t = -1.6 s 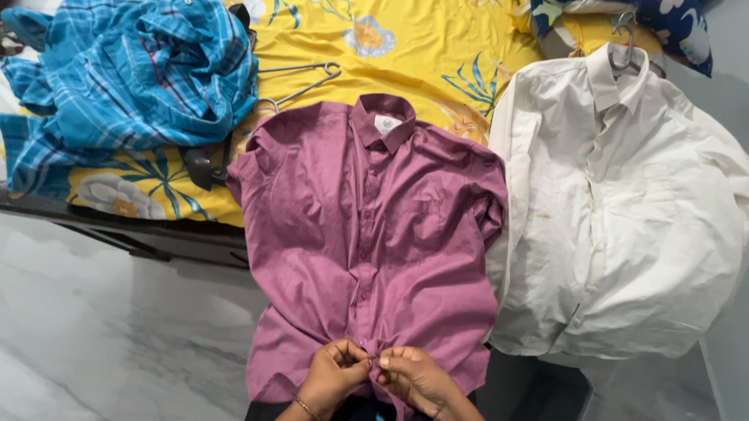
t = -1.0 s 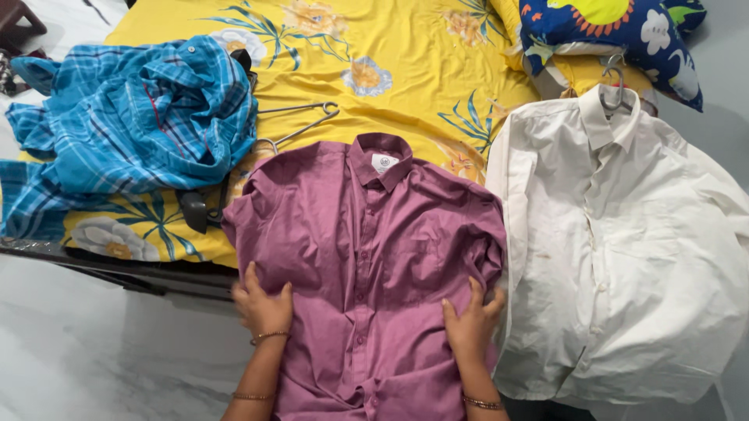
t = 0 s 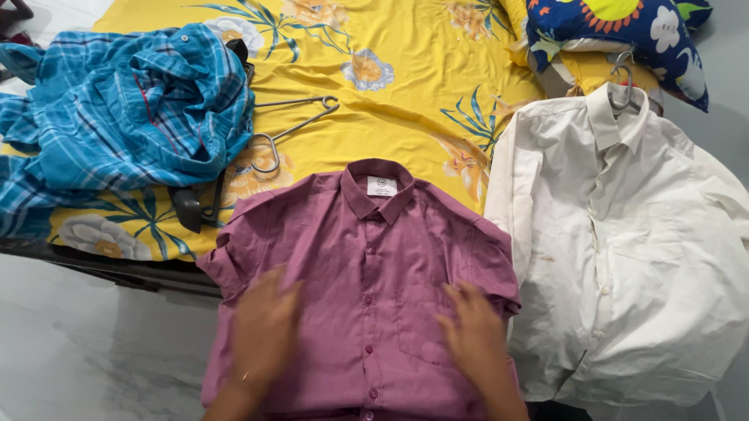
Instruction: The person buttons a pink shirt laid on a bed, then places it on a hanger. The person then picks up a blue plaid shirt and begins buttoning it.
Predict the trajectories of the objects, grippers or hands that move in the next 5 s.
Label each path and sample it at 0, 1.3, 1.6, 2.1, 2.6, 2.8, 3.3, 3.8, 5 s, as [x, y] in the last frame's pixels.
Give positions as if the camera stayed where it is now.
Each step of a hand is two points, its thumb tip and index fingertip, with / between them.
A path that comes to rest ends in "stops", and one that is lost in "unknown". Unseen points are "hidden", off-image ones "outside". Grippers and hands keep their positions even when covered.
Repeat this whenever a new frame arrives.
pink shirt: [369, 310] [366, 302] [368, 304] [370, 302] [375, 303] [374, 306] [370, 306] [371, 303] [374, 281]
right hand: [440, 318]/[449, 288] [379, 250]/[385, 251] [383, 251]/[387, 253] [382, 251]/[385, 253] [431, 263]/[437, 265] [430, 272]/[442, 266] [394, 250]/[395, 235] [404, 255]/[426, 227] [400, 203]/[430, 173]

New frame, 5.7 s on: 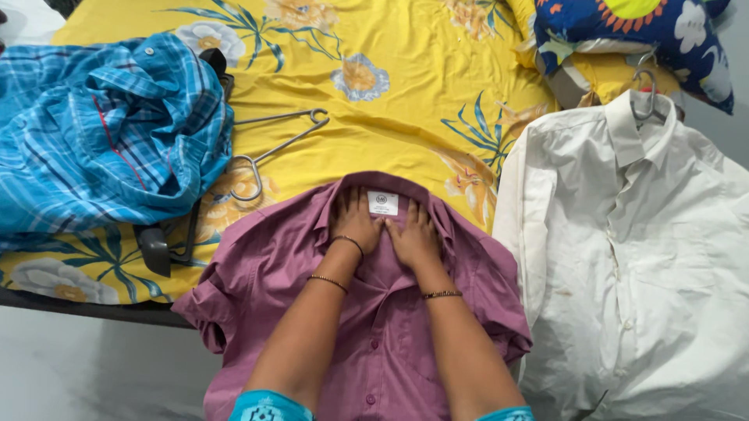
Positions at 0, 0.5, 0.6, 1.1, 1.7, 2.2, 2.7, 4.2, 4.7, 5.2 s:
pink shirt: [372, 318] [369, 313] [370, 318] [369, 347] [371, 350] [374, 347] [374, 346] [372, 342] [373, 346] [370, 360]
left hand: [383, 218]/[360, 185] [373, 219]/[371, 196] [371, 238]/[372, 213] [366, 328]/[360, 314] [381, 314]/[380, 307] [383, 310]/[379, 300] [381, 309]/[380, 301] [372, 302]/[375, 298] [358, 309]/[357, 305] [363, 307]/[350, 279]
right hand: [386, 221]/[415, 197] [395, 226]/[409, 202] [394, 237]/[404, 212] [376, 305]/[391, 310] [388, 305]/[394, 304] [392, 304]/[399, 299] [387, 307]/[391, 302] [389, 303]/[392, 299] [397, 312]/[406, 318] [411, 315]/[431, 295]

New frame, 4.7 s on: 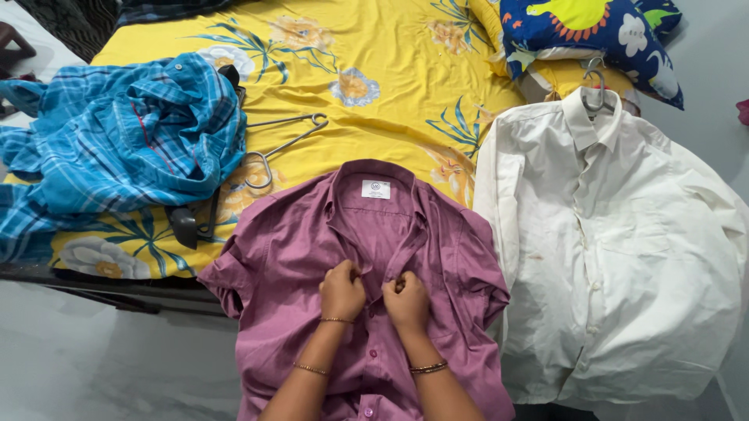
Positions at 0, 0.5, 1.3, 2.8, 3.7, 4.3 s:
left hand: [357, 278]/[356, 274] [361, 267]/[349, 244] [355, 224]/[324, 201] [385, 217]/[374, 195] [350, 218]/[346, 198] [277, 192]/[269, 181]
right hand: [391, 280]/[399, 286] [402, 275]/[418, 259] [400, 238]/[431, 221] [385, 218]/[400, 196] [370, 222]/[382, 204] [293, 211]/[293, 192]

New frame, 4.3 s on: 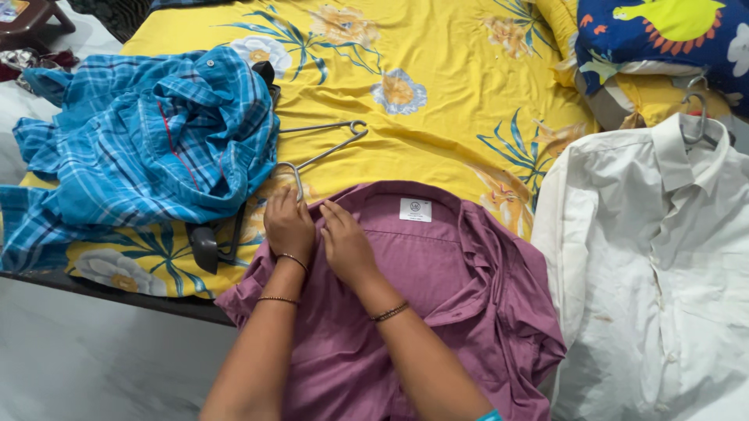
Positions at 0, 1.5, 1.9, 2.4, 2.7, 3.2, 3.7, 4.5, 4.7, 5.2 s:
gray plastic hanger: [300, 150] [318, 168] [335, 172] [351, 188] [373, 232] [409, 261] [443, 282] [458, 251] [460, 246] [463, 244]
left hand: [305, 203]/[297, 190] [324, 227]/[320, 212] [323, 230]/[318, 208] [321, 216]/[324, 203] [328, 228]/[337, 213] [355, 250]/[372, 234] [396, 265]/[414, 250] [426, 232]/[434, 220] [425, 227]/[432, 216] [407, 224]/[409, 214]
right hand: [323, 231]/[324, 207] [328, 219]/[326, 206] [346, 220]/[344, 206] [359, 227]/[357, 209] [386, 235]/[398, 205] [466, 272]/[472, 253] [509, 288]/[511, 276] [514, 248]/[519, 239] [508, 241]/[513, 233] [510, 239]/[511, 231]

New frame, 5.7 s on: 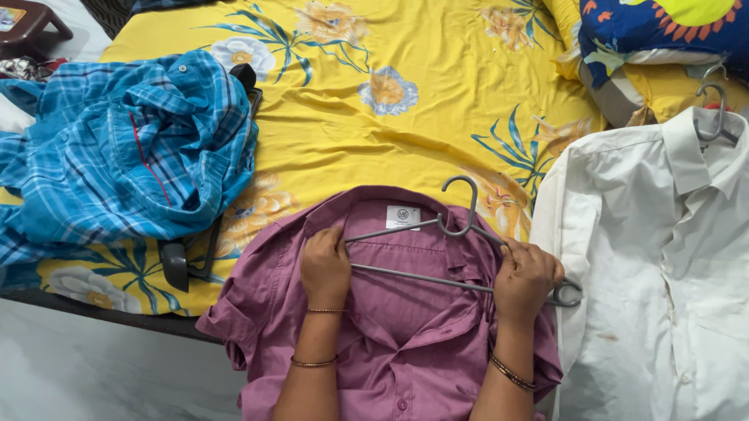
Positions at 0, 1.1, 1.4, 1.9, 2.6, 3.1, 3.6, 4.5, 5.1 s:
gray plastic hanger: [451, 254] [405, 237] [406, 237] [405, 239] [397, 234] [385, 229] stops
left hand: [342, 238]/[340, 226] [373, 242]/[364, 222] [370, 235]/[363, 218] [391, 248]/[387, 234] [428, 270]/[437, 261] [425, 262]/[429, 256] [425, 260]/[427, 254] [417, 264]/[422, 260] [410, 250]/[410, 243]
right hand: [503, 248]/[504, 240] [456, 224]/[457, 219] [458, 225]/[456, 220] [449, 224]/[450, 216] [453, 226]/[455, 216] [458, 290]/[471, 276] [502, 252]/[505, 255] [496, 235]/[496, 246] [440, 248]/[438, 259]

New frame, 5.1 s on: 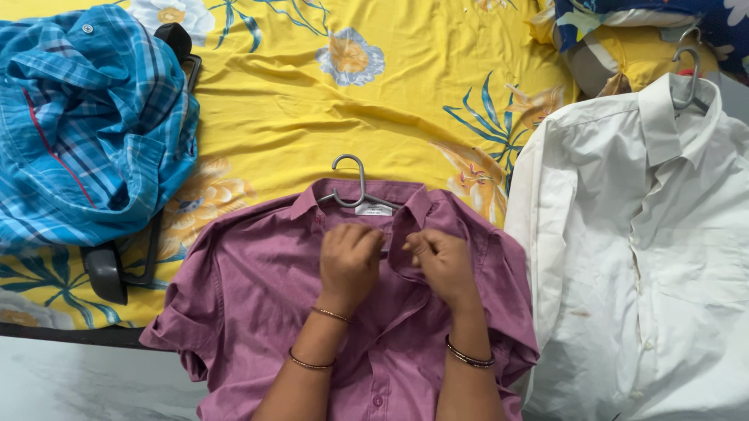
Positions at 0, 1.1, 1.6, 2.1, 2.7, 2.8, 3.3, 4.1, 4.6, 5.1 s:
pink shirt: [365, 318] [365, 317] [363, 316] [360, 316] [367, 327] [367, 330] [375, 361] [377, 370] [373, 354] [374, 354]
gray plastic hanger: [351, 222] [357, 225] [375, 214] [369, 209] [376, 210] stops
left hand: [380, 241]/[379, 234] [352, 244]/[348, 230] [359, 248]/[345, 207] [362, 243]/[346, 210] [359, 230]/[353, 228] [359, 231]/[355, 227] [373, 332]/[359, 321] [366, 301]/[370, 287] [373, 299]/[368, 295] [376, 308]/[375, 300]
right hand: [411, 237]/[410, 247] [364, 211]/[366, 193] [392, 189]/[397, 180] [388, 206]/[394, 188] [406, 233]/[419, 236] [401, 228]/[412, 226] [384, 335]/[393, 319] [384, 312]/[391, 297] [387, 300]/[395, 288] [387, 306]/[396, 299]

